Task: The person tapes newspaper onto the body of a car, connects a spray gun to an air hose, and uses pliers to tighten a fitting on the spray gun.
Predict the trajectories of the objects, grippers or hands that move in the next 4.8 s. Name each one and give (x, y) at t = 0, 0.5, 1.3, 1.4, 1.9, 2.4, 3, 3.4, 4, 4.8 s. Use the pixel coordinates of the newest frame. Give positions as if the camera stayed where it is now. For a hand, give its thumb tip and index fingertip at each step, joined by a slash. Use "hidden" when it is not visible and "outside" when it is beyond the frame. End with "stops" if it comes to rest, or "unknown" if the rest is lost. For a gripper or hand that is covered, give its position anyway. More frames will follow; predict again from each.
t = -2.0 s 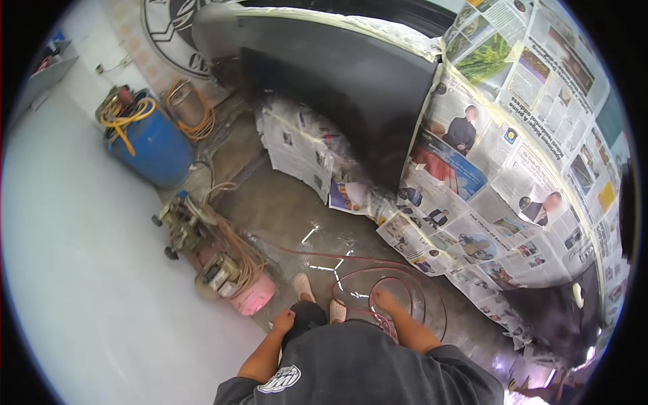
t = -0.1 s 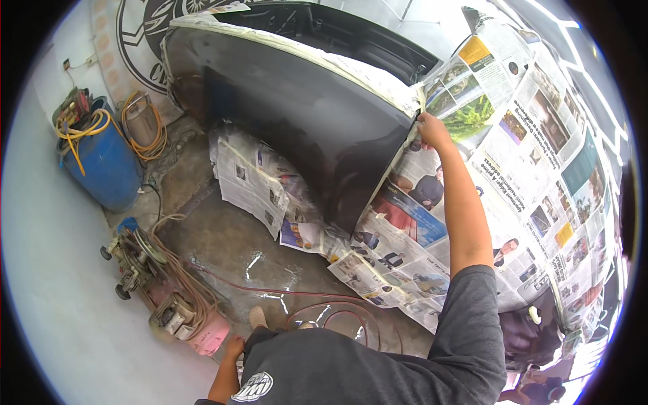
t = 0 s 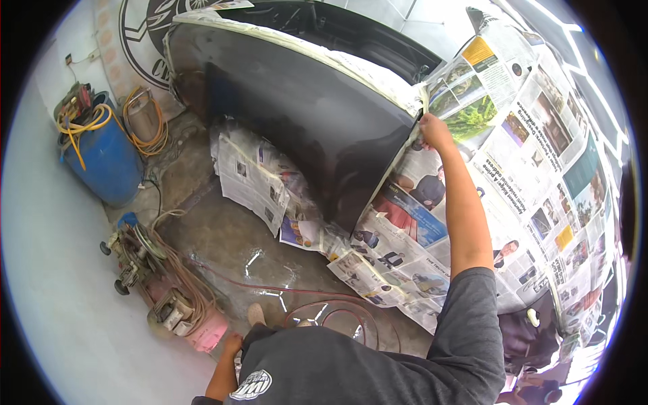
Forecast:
left hand: (241, 335)/(244, 338) (239, 338)/(240, 339) (240, 335)/(240, 338) (244, 328)/(243, 329) (386, 251)/(388, 238) (371, 283)/(375, 275) (333, 277)/(337, 272) (334, 286)/(339, 281) (336, 291)/(340, 287) (422, 186)/(406, 159)
right hand: (423, 127)/(420, 122) (423, 122)/(417, 118) (432, 174)/(430, 176) (442, 184)/(440, 185) (446, 194)/(450, 195) (445, 189)/(454, 190) (460, 190)/(467, 201) (460, 196)/(476, 204) (507, 207)/(509, 206) (482, 216)/(486, 205)

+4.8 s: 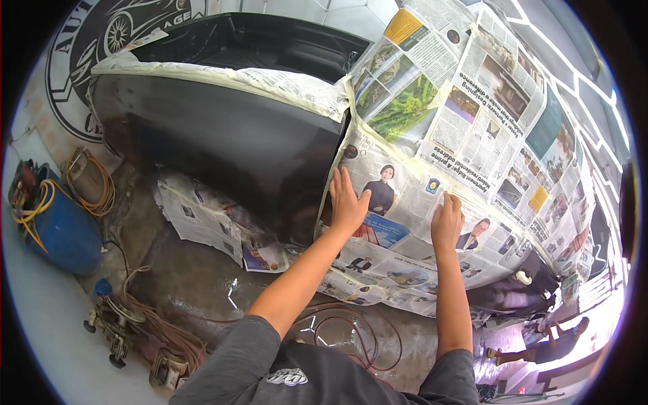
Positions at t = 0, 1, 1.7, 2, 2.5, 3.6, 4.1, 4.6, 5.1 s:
newspaper sheet with portraits and blue-red advert: (390, 215) (390, 215) (390, 215) (390, 215) (390, 215) (390, 225) (391, 227) (372, 233) (382, 234)
left hand: (368, 193)/(343, 168) (325, 279)/(324, 267) (337, 287)/(336, 279) (315, 316)/(312, 314) (309, 370)/(307, 370) (313, 376)/(311, 376) (311, 372)/(307, 370) (321, 260)/(314, 255) (330, 261)/(328, 259)
right hand: (442, 207)/(445, 194) (349, 158)/(345, 155) (337, 213)/(331, 207) (340, 298)/(338, 289) (321, 281)/(317, 273) (324, 268)/(325, 264) (327, 272)/(329, 270) (319, 288)/(318, 284) (314, 298)/(312, 292)

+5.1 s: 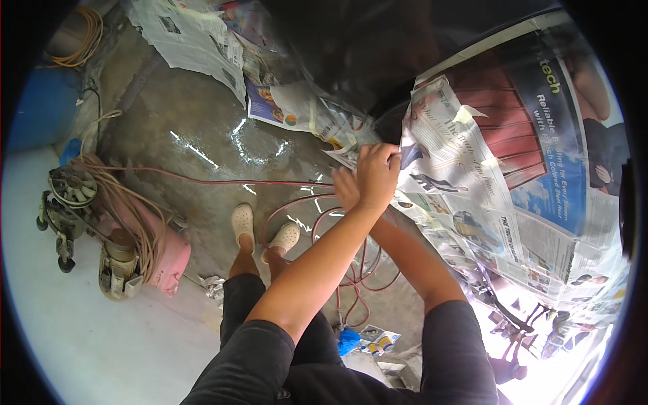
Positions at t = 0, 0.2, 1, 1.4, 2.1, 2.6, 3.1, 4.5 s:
newspaper sheet with portraits and blue-red advert: (521, 177) (533, 181) (575, 210) (602, 255) (602, 308) (593, 264) (593, 299) (529, 345)
left hand: (398, 156)/(395, 152) (408, 180)/(409, 180) (434, 180)/(431, 158) (544, 178)/(535, 172) (548, 191)/(544, 182) (510, 174)/(514, 175) (506, 206)/(509, 204) (412, 364)/(413, 362)
right hand: (338, 196)/(338, 185) (358, 238)/(357, 230) (465, 216)/(463, 207) (467, 194)/(462, 186) (505, 196)/(502, 194) (503, 184)/(508, 199) (303, 347)/(311, 347) (311, 376)/(308, 378)

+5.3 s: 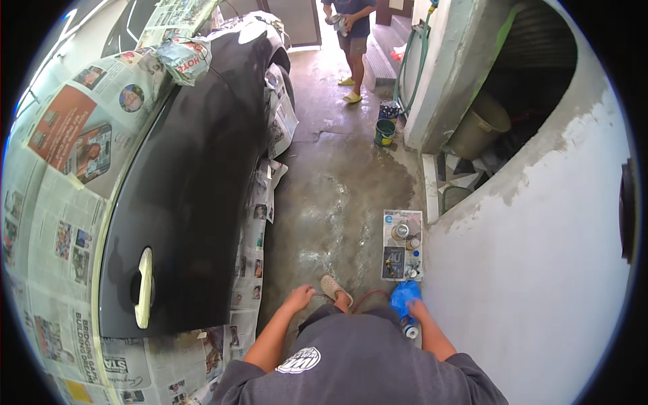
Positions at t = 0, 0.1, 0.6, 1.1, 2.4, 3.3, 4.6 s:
left hand: (321, 288)/(318, 283) (301, 280)/(297, 275) (308, 240)/(303, 240) (351, 142)/(346, 141) outside outside/(370, 6) (314, 25)/(315, 28)
right hand: (414, 303)/(416, 303) (396, 276)/(397, 276) (396, 277)/(403, 278) (416, 169)/(417, 174) (402, 133)/(406, 139) (400, 113)/(403, 117) (356, 83)/(359, 84)

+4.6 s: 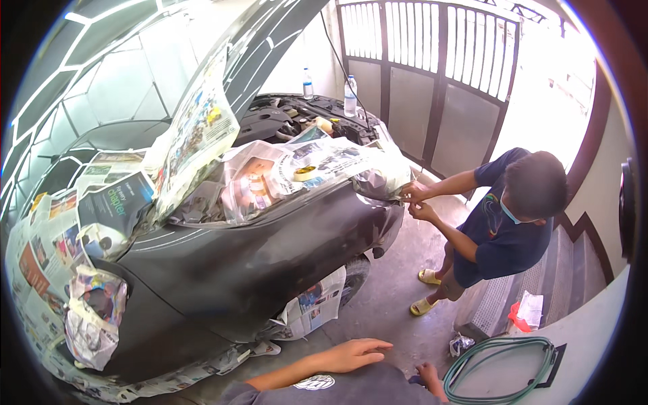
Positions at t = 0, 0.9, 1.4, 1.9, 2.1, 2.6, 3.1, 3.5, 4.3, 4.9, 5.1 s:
roll of masking tape: (306, 172) (309, 169) (311, 156) (347, 241) (362, 281) (367, 301) (336, 370) outside outside outside outside
left hand: (380, 357)/(391, 346) (349, 331)/(346, 318) (360, 321)/(354, 310) (362, 310)/(341, 295) (355, 305)/(328, 289) (362, 315)/(357, 309) (324, 376)/(326, 369) outside outside outside outside
right hand: (415, 370)/(419, 371) (312, 169)/(304, 166) (319, 162)/(311, 155) (365, 247)/(351, 234) (379, 280)/(358, 270) (384, 287)/(360, 280) (352, 335)/(329, 337) outside (314, 365)/(315, 362) (249, 376)/(251, 376) (235, 380)/(236, 379)

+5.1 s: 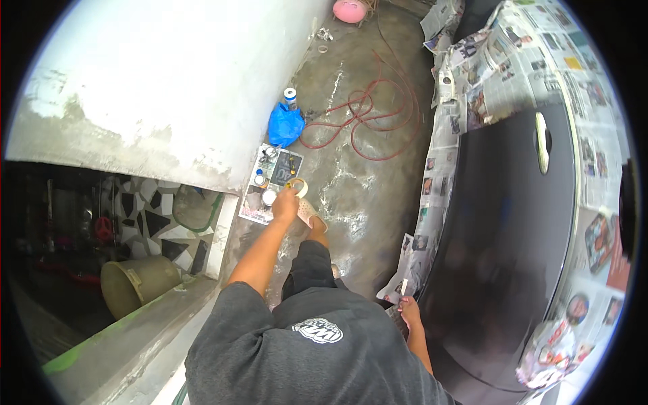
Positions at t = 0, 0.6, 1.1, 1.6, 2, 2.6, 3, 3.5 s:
left hand: (295, 199)/(295, 193) (288, 212)/(285, 205) (272, 206)/(265, 201) (306, 144)/(299, 143) (326, 88)/(320, 89) (324, 54)/(322, 56) (347, 11)/(344, 14) (364, 9)/(359, 11)
right hand: (401, 303)/(400, 298) (401, 234)/(398, 233) (401, 216)/(400, 212) (411, 162)/(410, 162) (430, 137)/(429, 139) (426, 72)/(424, 74) (421, 75)/(421, 80) (428, 35)/(428, 38)

